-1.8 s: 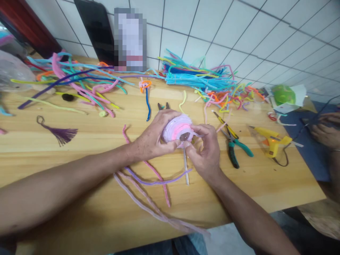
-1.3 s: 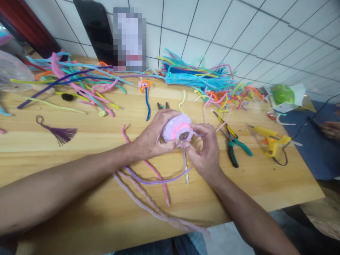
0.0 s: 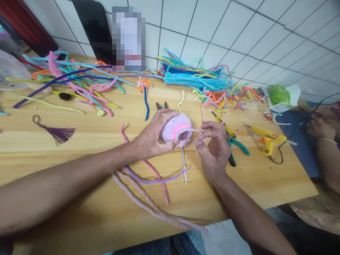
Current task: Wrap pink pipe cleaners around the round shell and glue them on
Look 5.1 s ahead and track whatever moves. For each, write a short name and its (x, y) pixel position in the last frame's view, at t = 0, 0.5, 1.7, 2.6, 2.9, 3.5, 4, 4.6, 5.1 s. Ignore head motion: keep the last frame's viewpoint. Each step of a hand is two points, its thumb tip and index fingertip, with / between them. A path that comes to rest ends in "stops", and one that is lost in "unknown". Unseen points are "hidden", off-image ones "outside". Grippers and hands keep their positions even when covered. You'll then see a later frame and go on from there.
right hand: (197, 140)/(198, 140) (210, 140)/(199, 140) (203, 146)/(196, 142) (195, 141)/(196, 140) (186, 140)/(196, 125) (180, 140)/(188, 124) stops

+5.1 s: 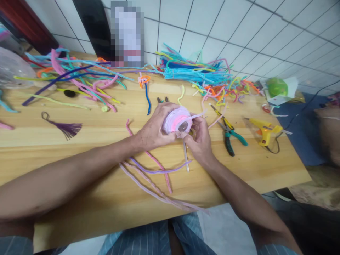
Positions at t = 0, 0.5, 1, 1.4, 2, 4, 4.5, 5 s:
right hand: (180, 133)/(189, 118) (178, 132)/(188, 117) (179, 133)/(189, 117) (182, 131)/(188, 118) (184, 130)/(188, 117) (187, 128)/(189, 119) (200, 126)/(198, 126) (193, 131)/(195, 117)

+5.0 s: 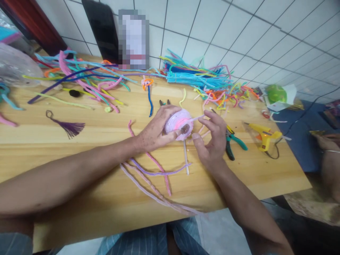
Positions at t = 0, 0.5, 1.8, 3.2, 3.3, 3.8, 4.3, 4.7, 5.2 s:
right hand: (194, 134)/(197, 120) (191, 134)/(188, 123) (192, 128)/(191, 130) (190, 128)/(190, 131) (190, 128)/(190, 130) (196, 130)/(192, 129) (196, 129)/(189, 128) (195, 129)/(189, 127) (193, 130)/(190, 130)

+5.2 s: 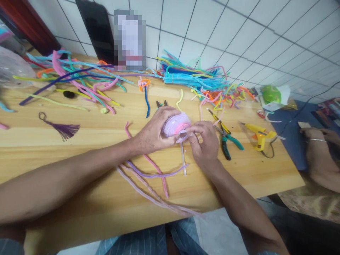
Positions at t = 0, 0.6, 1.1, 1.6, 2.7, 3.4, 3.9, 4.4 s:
right hand: (190, 131)/(186, 131) (190, 131)/(187, 131) (192, 131)/(190, 130) (192, 130)/(187, 129) (179, 139)/(185, 126) (180, 139)/(184, 125) (176, 142)/(183, 123) (189, 135)/(188, 126)

